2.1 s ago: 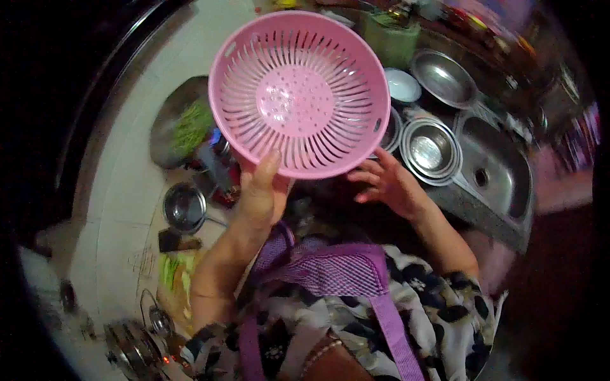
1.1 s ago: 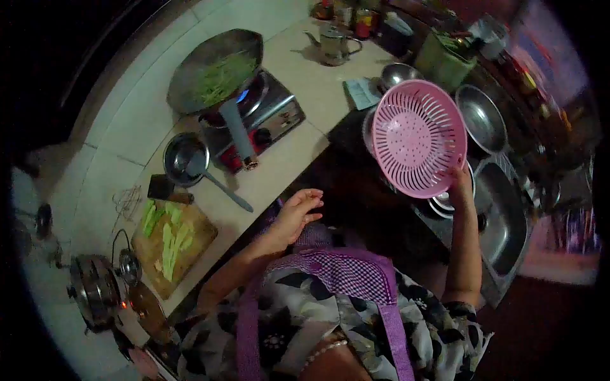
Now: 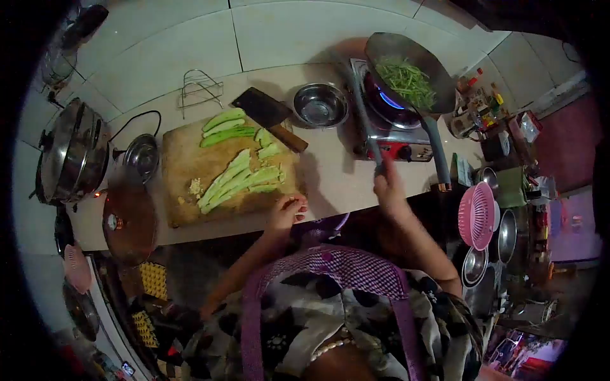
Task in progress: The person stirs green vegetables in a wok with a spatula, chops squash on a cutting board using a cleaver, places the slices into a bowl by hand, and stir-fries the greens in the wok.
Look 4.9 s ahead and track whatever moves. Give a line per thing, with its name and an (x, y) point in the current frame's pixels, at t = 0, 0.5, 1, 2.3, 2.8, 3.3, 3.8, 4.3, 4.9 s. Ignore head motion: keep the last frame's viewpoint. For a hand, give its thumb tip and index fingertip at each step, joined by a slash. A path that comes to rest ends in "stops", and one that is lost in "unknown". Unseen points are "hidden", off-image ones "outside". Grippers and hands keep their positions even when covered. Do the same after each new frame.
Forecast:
gray spatula: (367, 124) (467, 69) (441, 89) (438, 72) (474, 109) (458, 88) (440, 77) (444, 59) (469, 105)
left hand: (299, 201)/(302, 199) (330, 185)/(333, 183) (428, 163)/(428, 161) (444, 172)/(444, 172) stops
right hand: (375, 178)/(381, 154) (501, 100)/(502, 90) (464, 93)/(466, 96) (460, 83)/(454, 74) (501, 114)/(496, 109) (476, 99)/(478, 103) (477, 92)/(475, 92) (469, 81)/(467, 78) (492, 115)/(484, 106)

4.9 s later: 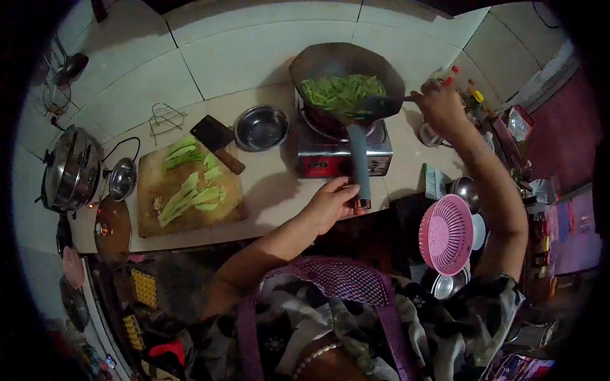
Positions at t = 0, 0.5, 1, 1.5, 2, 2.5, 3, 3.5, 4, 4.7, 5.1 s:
gray spatula: (396, 100) (379, 86) (354, 94) (374, 93) (367, 112) (302, 118) stops
cleaver with wooden handle: (215, 138) (215, 138) (215, 138) (215, 138) (215, 138) (215, 138) (212, 135) (205, 135) (193, 167) (189, 180) (192, 179)
left hand: (355, 187)/(362, 186) (354, 187)/(360, 184) (355, 186)/(360, 185) (356, 185)/(361, 182) (333, 185)/(339, 183) (203, 218)/(203, 212) (180, 216)/(172, 199) (183, 208)/(180, 196) (190, 207)/(192, 193) (187, 215)/(183, 204) (188, 209)/(183, 200)
right hand: (429, 105)/(419, 97) (395, 96)/(402, 103) (400, 100)/(404, 98) (402, 112)/(401, 109) (381, 141)/(374, 118) (289, 189)/(287, 171) (229, 165)/(229, 144) (225, 176)/(231, 160) (218, 196)/(223, 181) (211, 165)/(209, 154) (213, 159)/(209, 154)

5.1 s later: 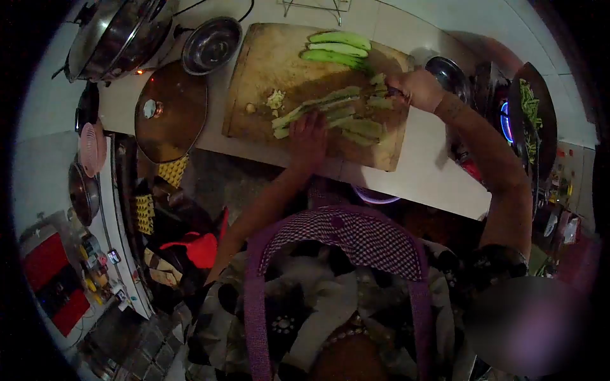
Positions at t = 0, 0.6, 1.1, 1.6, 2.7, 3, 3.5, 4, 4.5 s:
cleaver with wooden handle: (351, 98) (368, 87) (389, 53) (448, 82) (383, 148) (376, 155) (372, 155) (410, 123) (397, 77)
long pale green squash strips: (319, 108) (331, 108) (321, 112) (321, 112) (321, 112) (321, 112) (321, 112) (312, 107) (342, 102)
left hand: (327, 132)/(324, 117) (331, 129)/(327, 111) (370, 81)/(387, 83) (362, 110)/(363, 99) (337, 150)/(345, 141) (338, 150)/(345, 142) (342, 147)/(347, 138) (363, 111)/(365, 101) (347, 93)/(343, 81)
right hand: (399, 95)/(394, 86) (415, 115)/(417, 91) (413, 116)/(413, 106) (436, 138)/(437, 135) (411, 195)/(422, 184) (408, 196)/(419, 187) (399, 199)/(411, 189) (419, 181)/(425, 170) (402, 123)/(409, 107)

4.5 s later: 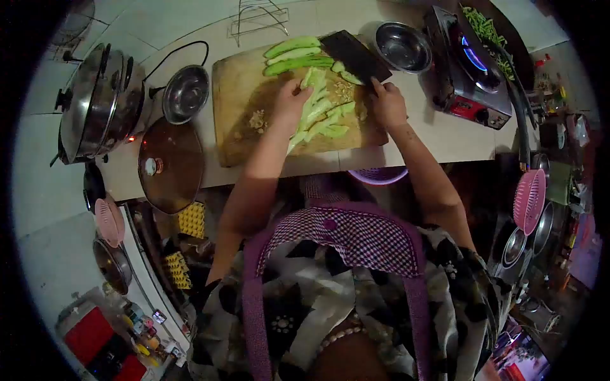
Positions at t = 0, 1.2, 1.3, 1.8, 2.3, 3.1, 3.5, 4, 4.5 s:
cleaver with wooden handle: (357, 59) (373, 63) (373, 63) (373, 63) (373, 63) (373, 63) (373, 63) (359, 43) (402, 37)
long pale green squash strips: (313, 100) (315, 118) (315, 121) (333, 104) (284, 99) (284, 99) (225, 59) (278, 89) (259, 98)
left hand: (311, 89)/(305, 82) (316, 77)/(322, 76) (316, 80)/(321, 78) (334, 83)/(341, 68) (262, 97)/(262, 82) (223, 103)/(223, 90) (231, 82)/(222, 71) (261, 96)/(261, 74) (266, 162)/(282, 147)
right hand: (374, 97)/(374, 79) (319, 93)/(321, 86) (318, 90)/(322, 86) (355, 84)/(354, 81) (428, 238)/(427, 237) (509, 281)/(511, 278) (442, 165)/(453, 155) (365, 84)/(371, 58) (412, 93)/(413, 59)

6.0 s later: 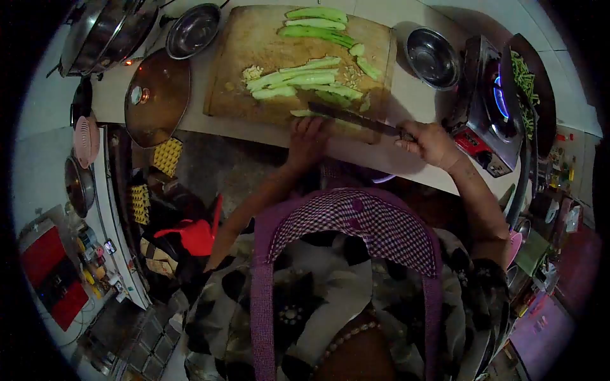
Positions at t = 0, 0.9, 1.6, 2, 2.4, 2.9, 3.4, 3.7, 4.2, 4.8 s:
cleaver with wooden handle: (355, 119) (370, 103) (420, 108) (414, 100) (396, 97) (390, 90) (416, 96) (422, 101) (413, 100) (412, 119)
left hand: (326, 141)/(330, 126) (339, 130)/(341, 103) (360, 73)/(374, 66) (361, 85)/(370, 80) (359, 77)/(365, 76) (356, 81)/(362, 81) (361, 83)/(377, 80) (363, 82)/(375, 71) (221, 11)/(211, 2) (361, 57)/(367, 51)
right hand: (400, 145)/(401, 128) (397, 153)/(404, 140) (413, 155)/(414, 157) (412, 146)/(416, 148) (415, 139)/(424, 133) (414, 130)/(423, 126) (424, 148)/(430, 146) (421, 149)/(425, 147) (414, 150)/(415, 150) (406, 162)/(405, 162)

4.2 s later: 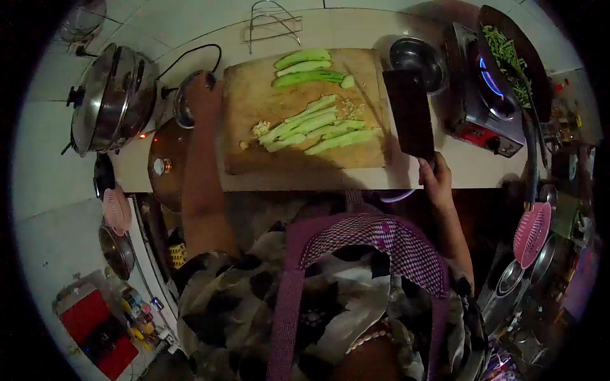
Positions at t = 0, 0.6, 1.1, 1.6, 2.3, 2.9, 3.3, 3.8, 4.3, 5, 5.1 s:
cleaver with wooden handle: (410, 114) (415, 132) (405, 148) (401, 143) (418, 156) (358, 168) (404, 158) (371, 161) (265, 131) (371, 160) (376, 173)
long pale green squash strips: (298, 123) (298, 123) (298, 123) (298, 123) (298, 123) (298, 123) (298, 123) (298, 123) (298, 123) (333, 119) (337, 118)
chopped squash pieces: hidden hidden hidden (372, 137) (366, 133) (366, 133) (367, 133) (365, 138) (247, 98) (210, 101) (210, 101)
left hand: (222, 78)/(210, 70) (355, 89)/(358, 81) (229, 91)/(222, 81) (357, 155)/(359, 139) (344, 155)/(345, 146) (325, 163)/(323, 155) (361, 144)/(354, 122) (377, 146)/(365, 126) (263, 99)/(249, 88) (315, 135)/(319, 118) (327, 136)/(331, 118)
right hand: (422, 160)/(423, 160) (418, 173)/(418, 173) (411, 193)/(416, 190) (414, 186)/(422, 181) (421, 190)/(418, 191) (382, 201)/(390, 192) (414, 185)/(408, 189) (382, 186)/(378, 188) (278, 150)/(279, 153) (354, 201)/(354, 199) (357, 212)/(357, 212)

